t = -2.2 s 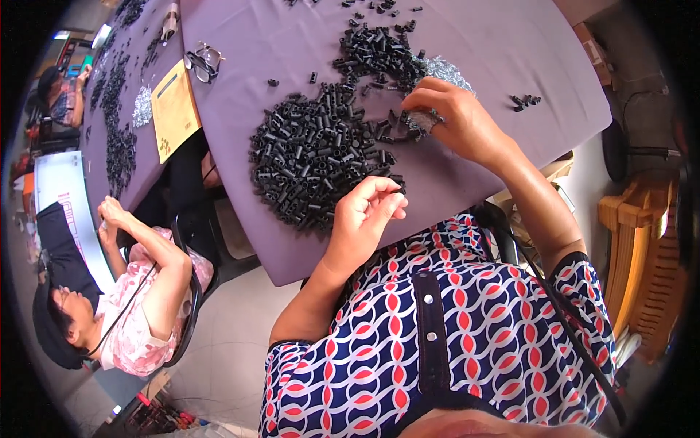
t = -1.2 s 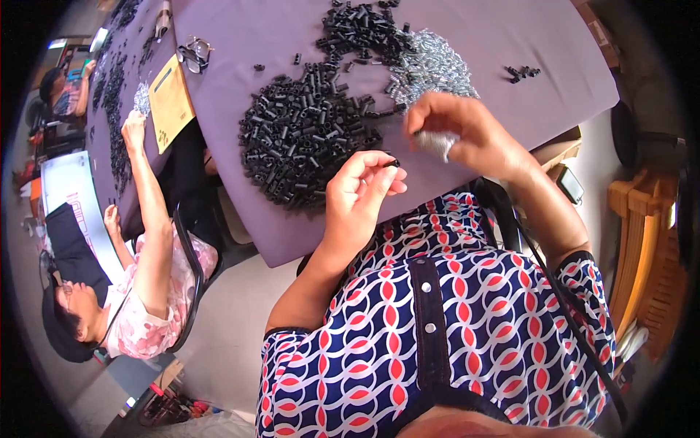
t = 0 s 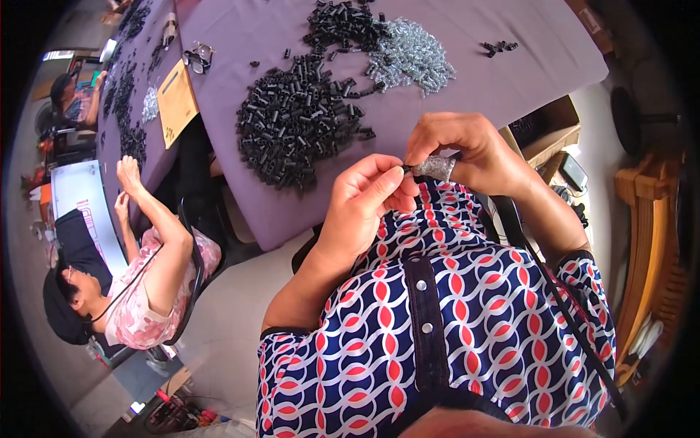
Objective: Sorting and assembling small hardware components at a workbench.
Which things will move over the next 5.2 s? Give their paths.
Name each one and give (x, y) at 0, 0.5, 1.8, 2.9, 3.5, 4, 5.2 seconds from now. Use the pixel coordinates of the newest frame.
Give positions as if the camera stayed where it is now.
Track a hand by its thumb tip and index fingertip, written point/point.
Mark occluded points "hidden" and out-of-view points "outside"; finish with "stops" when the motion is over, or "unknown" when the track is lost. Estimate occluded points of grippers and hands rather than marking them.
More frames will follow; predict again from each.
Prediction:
left hand: (394, 170)/(404, 166) (405, 175)/(408, 171) (436, 153)/(449, 154) (363, 103)/(359, 95) (386, 144)/(389, 131) (386, 156)/(388, 146) (406, 174)/(413, 166)
right hand: (450, 171)/(422, 162) (439, 177)/(422, 169) (437, 175)/(433, 146) (481, 105)/(456, 78) (452, 120)/(423, 102) (443, 104)/(427, 93) (412, 172)/(412, 152)

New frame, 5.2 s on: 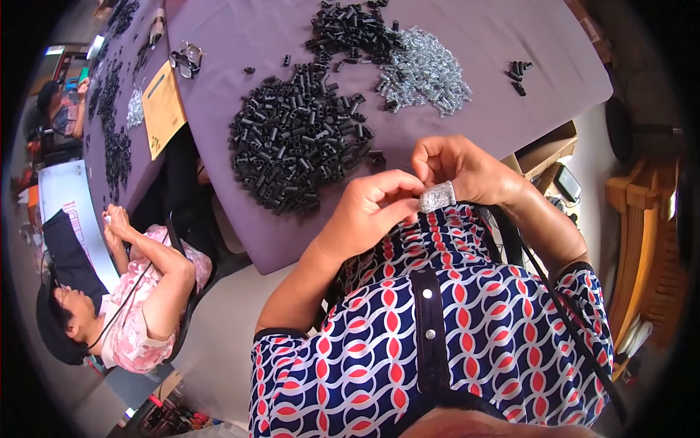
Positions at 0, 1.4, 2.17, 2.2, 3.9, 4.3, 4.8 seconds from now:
black plastic tube: hidden (414, 167) hidden hidden (419, 182) hidden hidden
left hand: (416, 203)/(422, 194) (407, 175)/(410, 166) (410, 196)/(415, 193) (411, 195)/(415, 192) (407, 182)/(417, 177) (421, 186)/(432, 184) (367, 157)/(373, 146)
right hand: (425, 206)/(425, 183) (443, 176)/(426, 163) (449, 201)/(427, 191) (447, 200)/(424, 188) (416, 194)/(411, 163) (417, 210)/(414, 176) (497, 101)/(499, 66)

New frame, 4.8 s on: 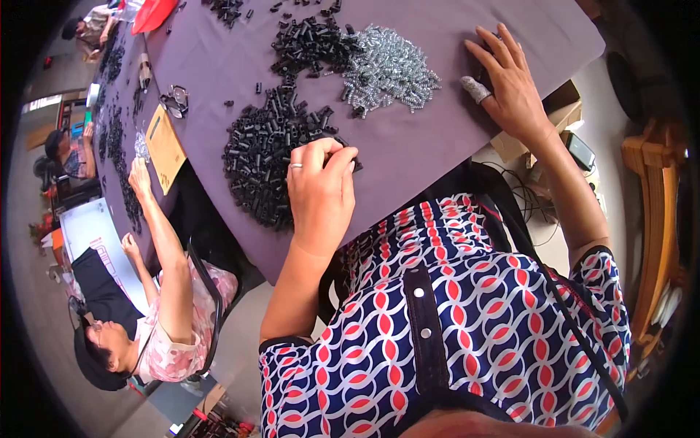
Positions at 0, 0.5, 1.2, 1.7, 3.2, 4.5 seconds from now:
black plastic tube: hidden hidden hidden hidden (383, 160) (386, 178)
left hand: (348, 165)/(350, 153) (347, 162)/(346, 155) (346, 166)/(347, 158) (346, 166)/(348, 158) (372, 163)/(375, 154) (378, 182)/(387, 184)
right hand: (477, 80)/(469, 42) (433, 145)/(414, 106) (433, 128)/(407, 112) (425, 130)/(411, 119) (411, 169)/(399, 151) (370, 87)/(362, 76)

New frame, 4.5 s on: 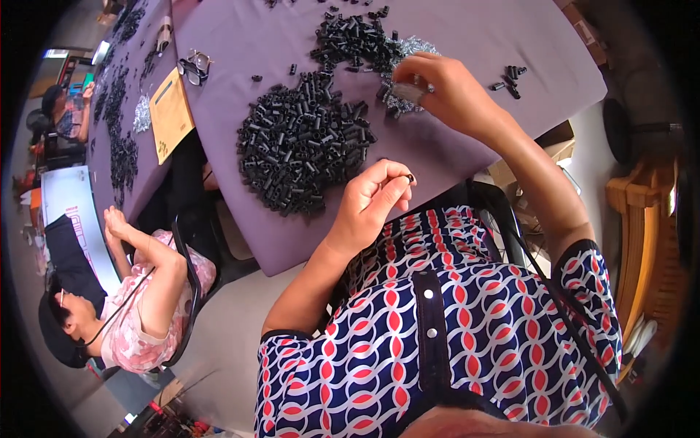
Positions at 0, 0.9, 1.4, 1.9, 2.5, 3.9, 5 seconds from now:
black plastic tube: (410, 177) (411, 171) (410, 169) (415, 169) (420, 170) (422, 167) hidden
left hand: (403, 179)/(409, 183) (403, 175)/(411, 177) (401, 174)/(407, 169) (413, 174)/(414, 170) (406, 174)/(417, 187) (411, 176)/(419, 170) (379, 164)/(387, 145)
right hand: (407, 91)/(401, 79) (365, 71)/(358, 62) (425, 169)/(417, 161) (441, 175)/(431, 161) (433, 175)/(418, 146) (414, 191)/(413, 153) (495, 104)/(495, 67)

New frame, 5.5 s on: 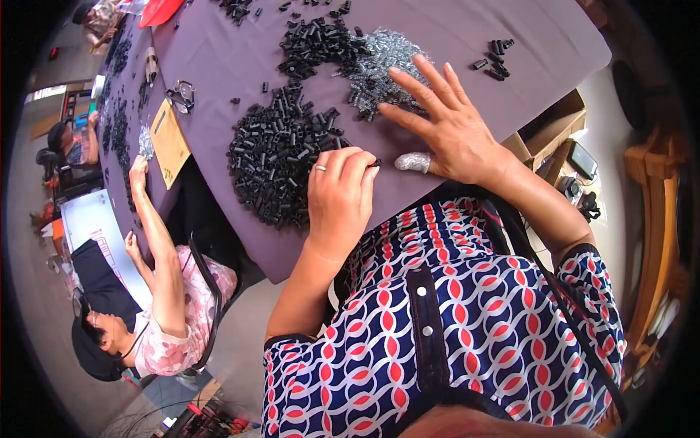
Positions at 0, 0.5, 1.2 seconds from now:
black plastic tube: (375, 163) (373, 164) (366, 175)
right hand: (402, 161)/(388, 106) (418, 131)/(392, 113) (414, 124)/(393, 117)

